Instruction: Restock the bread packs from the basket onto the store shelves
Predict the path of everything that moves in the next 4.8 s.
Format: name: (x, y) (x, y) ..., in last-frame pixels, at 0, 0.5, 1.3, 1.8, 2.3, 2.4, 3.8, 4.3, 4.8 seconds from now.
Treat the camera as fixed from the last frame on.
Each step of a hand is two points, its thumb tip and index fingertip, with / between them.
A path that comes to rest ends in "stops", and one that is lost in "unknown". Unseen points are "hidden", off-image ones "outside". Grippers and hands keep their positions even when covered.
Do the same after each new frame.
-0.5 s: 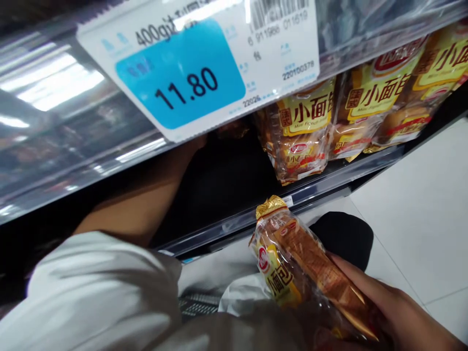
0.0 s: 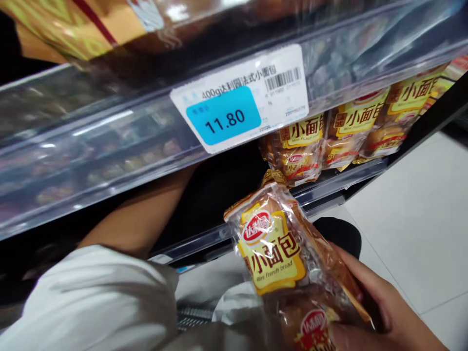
mini French bread pack with gold ends: (292, 268) (276, 262) (217, 217) (236, 161) (227, 164) (232, 159) hidden hidden hidden
right hand: (333, 330)/(311, 237) (322, 325)/(293, 230) (305, 295)/(293, 240) (320, 300)/(299, 262) (328, 295)/(305, 263) (329, 296)/(305, 263) unknown

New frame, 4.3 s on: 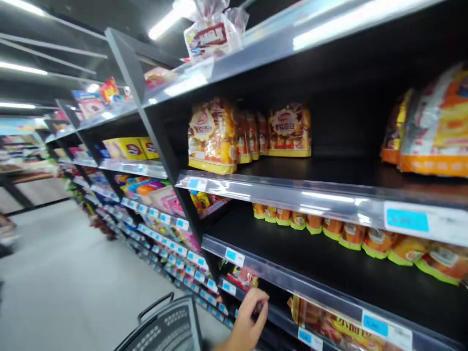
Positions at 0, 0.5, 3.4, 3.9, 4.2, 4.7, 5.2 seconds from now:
yellow soft bread bag with green base: hidden hidden (238, 219) (251, 237) (263, 253) (299, 303) (325, 326)
left hand: (267, 304)/(270, 302) (223, 265)/(228, 247) (244, 201)/(241, 203) unknown

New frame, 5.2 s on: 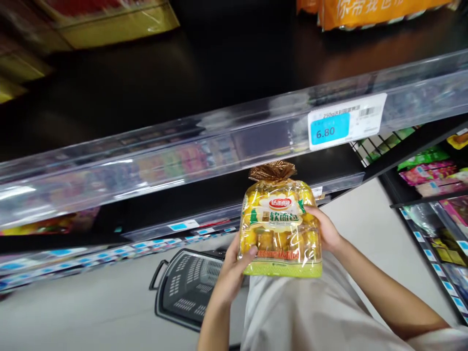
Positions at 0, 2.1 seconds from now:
yellow soft bread bag with green base: (280, 222) (178, 233)
left hand: (255, 244)/(252, 226) (167, 263)/(170, 252)
right hand: (300, 207)/(292, 209) (208, 160)/(212, 150)

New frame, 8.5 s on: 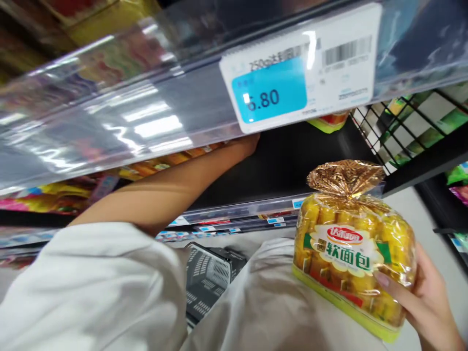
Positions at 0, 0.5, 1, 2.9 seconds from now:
yellow soft bread bag with green base: (353, 253) (343, 238) (364, 213) (117, 213)
yellow soft bread bag with green base: hidden hidden (256, 160) (163, 158)
right hand: (369, 272)/(382, 232) (367, 255)/(370, 210) (393, 217)/(401, 179) unknown

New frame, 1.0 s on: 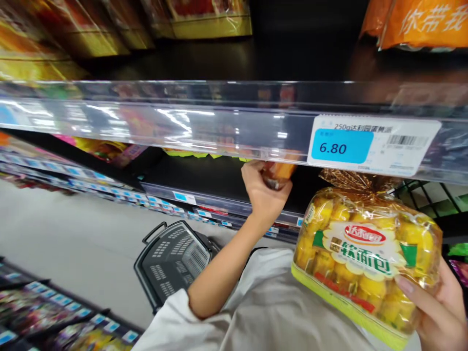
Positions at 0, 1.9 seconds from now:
yellow soft bread bag with green base: (363, 255) (149, 177)
yellow soft bread bag with green base: (278, 172) (209, 147)
left hand: (282, 176)/(266, 163) (144, 212)/(128, 203)

